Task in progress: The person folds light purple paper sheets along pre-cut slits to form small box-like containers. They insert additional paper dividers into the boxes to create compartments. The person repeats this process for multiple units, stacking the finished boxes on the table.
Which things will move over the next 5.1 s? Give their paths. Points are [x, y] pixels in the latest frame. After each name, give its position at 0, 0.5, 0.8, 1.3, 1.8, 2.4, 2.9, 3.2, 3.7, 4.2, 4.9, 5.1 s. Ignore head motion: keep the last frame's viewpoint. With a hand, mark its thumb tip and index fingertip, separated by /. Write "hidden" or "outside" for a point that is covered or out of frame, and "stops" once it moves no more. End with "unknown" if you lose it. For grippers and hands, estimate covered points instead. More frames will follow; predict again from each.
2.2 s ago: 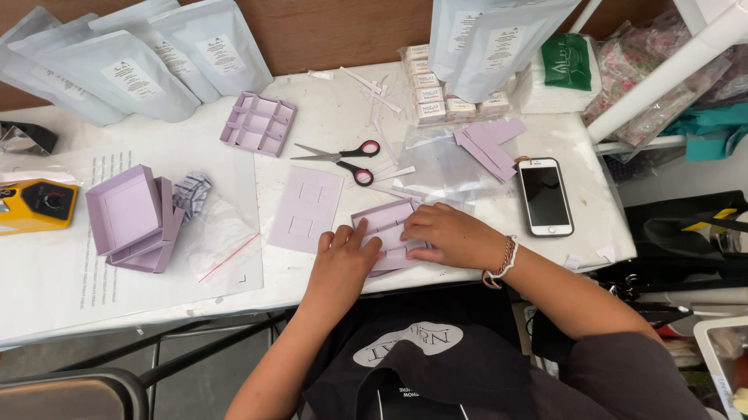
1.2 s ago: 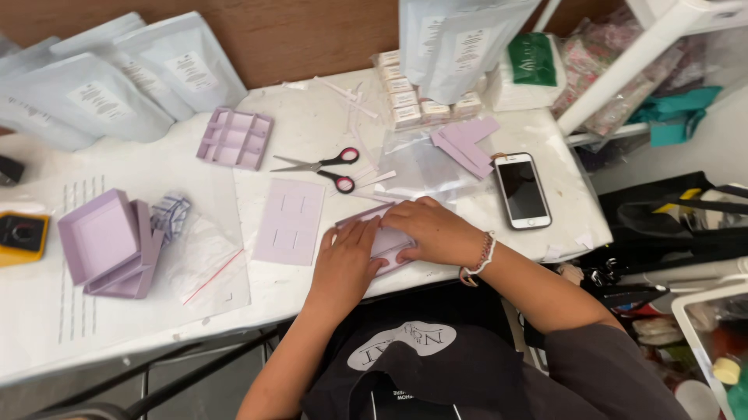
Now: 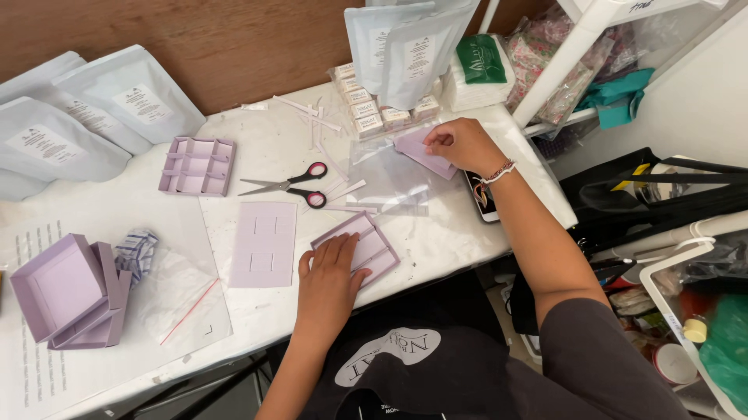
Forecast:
purple paper divider strip: [421, 152] [421, 151] [421, 155] [416, 156] [383, 235] [374, 244] [369, 258] [374, 257] [383, 261] [375, 259] [358, 237] [356, 235]
left hand: [366, 272]/[355, 237] [367, 271]/[354, 232] [369, 269]/[353, 229] [373, 261]/[358, 221] [373, 245]/[378, 232] [378, 254]/[361, 246] [374, 259]/[375, 256] [375, 262]/[375, 259] [364, 271]/[351, 278] [362, 261]/[359, 265] [343, 249]/[347, 243] [345, 249]/[348, 243]
right hand: [432, 151]/[427, 146] [424, 158]/[425, 146] [424, 159]/[423, 144] [421, 156]/[417, 150] [389, 239]/[385, 225] [387, 245]/[381, 238] [383, 253]/[376, 248] [386, 258]/[377, 253] [410, 253]/[406, 261] [385, 253]/[386, 259] [374, 239]/[377, 241] [369, 238]/[379, 244]

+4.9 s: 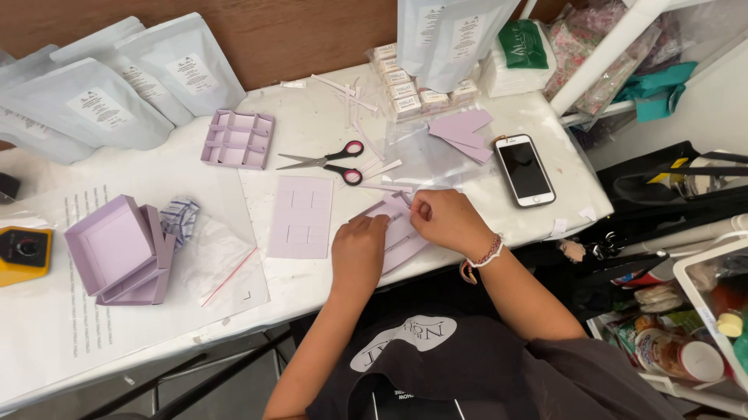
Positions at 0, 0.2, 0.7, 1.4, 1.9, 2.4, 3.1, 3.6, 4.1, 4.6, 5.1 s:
purple paper box with compartments: [390, 231] [389, 232] [394, 234] [389, 233] [389, 232] [388, 231] [390, 227] [397, 229] [406, 225] [399, 217] [399, 217]
purple paper divider strip: [396, 215] [391, 216] [382, 222] [379, 226] [387, 230] [392, 228] [392, 220] [418, 198] stops
purple paper divider strip: hidden hidden hidden hidden hidden hidden hidden [451, 126] [452, 134] [428, 214] [432, 227]
left hand: [381, 225]/[385, 220] [383, 225]/[386, 220] [385, 224]/[385, 218] [385, 224]/[383, 225] [383, 223]/[384, 216] [399, 241]/[392, 241] [399, 240]/[388, 195] [400, 240]/[389, 195] [418, 227]/[401, 182] [426, 234]/[426, 214] [429, 236]/[430, 225]
right hand: [413, 217]/[415, 220] [408, 215]/[417, 222] [401, 208]/[404, 207] [402, 216]/[403, 220] [406, 238]/[406, 230] [414, 234]/[413, 229] [412, 233]/[408, 229] [463, 137]/[458, 127] [456, 148]/[455, 126] [446, 216]/[446, 199] [458, 226]/[454, 223]

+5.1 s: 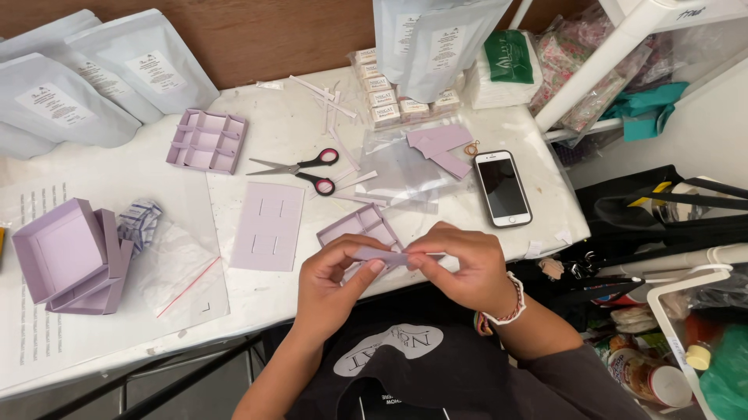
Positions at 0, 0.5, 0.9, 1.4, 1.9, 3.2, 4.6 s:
purple paper divider strip: [386, 255] [380, 245] [371, 246] [381, 265] [372, 258] [341, 240] [341, 242]
left hand: [384, 263]/[385, 251] [376, 257]/[383, 247] [374, 261]/[350, 235] [373, 267]/[381, 265] [367, 260]/[375, 260] [333, 244]/[332, 246] [333, 243]/[330, 242]
right hand: [411, 257]/[406, 254] [387, 249]/[388, 232] [382, 250]/[380, 243] [385, 264]/[389, 265] [379, 250]/[369, 250] [346, 236]/[351, 237] [356, 252]/[356, 242]

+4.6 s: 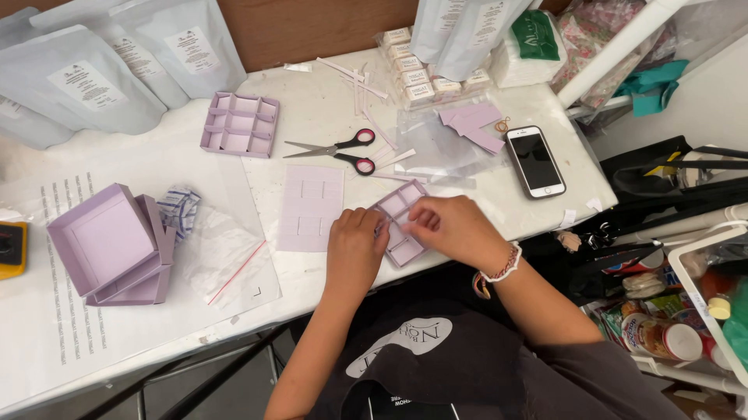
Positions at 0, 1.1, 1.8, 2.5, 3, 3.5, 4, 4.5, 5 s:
purple paper box with compartments: [397, 224] [402, 224] [402, 224] [403, 221] [340, 177] [235, 122] stops
purple paper divider strip: [404, 205] [404, 205] [404, 205] [404, 205] [348, 171] [245, 125] stops
purple paper divider strip: [393, 224] [396, 235] [398, 235] [398, 225] [333, 185] [227, 119] stops
empty purple paper box: [103, 240] [103, 240] [103, 240] [103, 240] [103, 240] [103, 240] [106, 225] [424, 205] [432, 202]
left hand: [383, 225]/[380, 225] [397, 248]/[395, 249] [397, 247]/[396, 246] [418, 248]/[395, 204] [359, 215]/[322, 142] [228, 160]/[122, 133] [111, 231]/[109, 240] [431, 250]/[412, 236] [354, 214]/[295, 189]
right hand: [413, 232]/[410, 222] [410, 238]/[403, 227] [409, 238]/[404, 229] [420, 246]/[405, 213] [462, 217]/[460, 180] [465, 212]/[462, 187] [476, 209]/[475, 189] [439, 223]/[431, 202] [435, 235]/[426, 219]

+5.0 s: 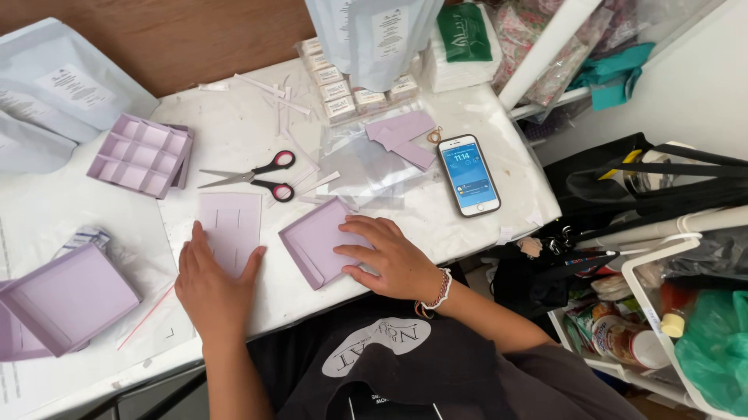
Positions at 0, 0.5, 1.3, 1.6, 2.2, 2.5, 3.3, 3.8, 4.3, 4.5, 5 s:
empty purple paper box: [327, 241] [326, 241] [325, 243] [327, 249] [277, 260] stops
purple paper sheet with slits: [228, 237] [223, 234] [214, 227] [239, 234] [316, 282] [326, 306] [324, 328] [326, 328] [317, 289] [326, 292] [335, 284]
purple paper sheet with slits: hidden hidden [225, 234] [219, 255] [243, 278] stops
left hand: [263, 249]/[195, 228] [249, 253]/[181, 216] [190, 252]/[194, 253] [224, 275]/[239, 267] [292, 295]/[302, 286] [285, 296]/[299, 292] [294, 320]/[304, 302] [302, 320]/[299, 290] [305, 298]/[305, 279] [319, 307]/[319, 277] [320, 310]/[323, 277]
right hand: [345, 269]/[338, 252] [345, 269]/[336, 252] [346, 259]/[335, 241] [346, 257]/[336, 218] [329, 267]/[320, 239] [326, 271]/[316, 256] [341, 292]/[315, 316] [332, 296]/[330, 296] [329, 273]/[350, 244] [316, 280]/[312, 264] [327, 286]/[323, 270]

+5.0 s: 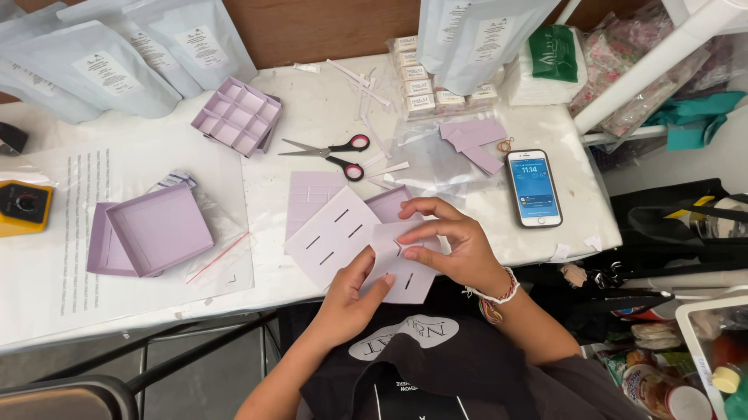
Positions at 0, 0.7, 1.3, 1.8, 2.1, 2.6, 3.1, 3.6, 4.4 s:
purple paper sheet with slits: [401, 261] [395, 239] [392, 235] [396, 272] [406, 280] [415, 282] [393, 253] [395, 281] [406, 285]
left hand: [386, 281]/[394, 251] [376, 249]/[382, 246] [368, 243]/[371, 233] [367, 255]/[377, 242] [348, 256]/[387, 239] [394, 266]/[410, 264] [381, 258]/[384, 250] [367, 262]/[382, 263] [382, 263]/[394, 257]
right hand: [402, 257]/[402, 242] [407, 243]/[409, 236] [405, 248]/[405, 228] [413, 240]/[403, 239] [419, 253]/[409, 256] [422, 252]/[427, 256] [436, 242]/[412, 215] [417, 257]/[406, 259] [427, 258]/[425, 261]

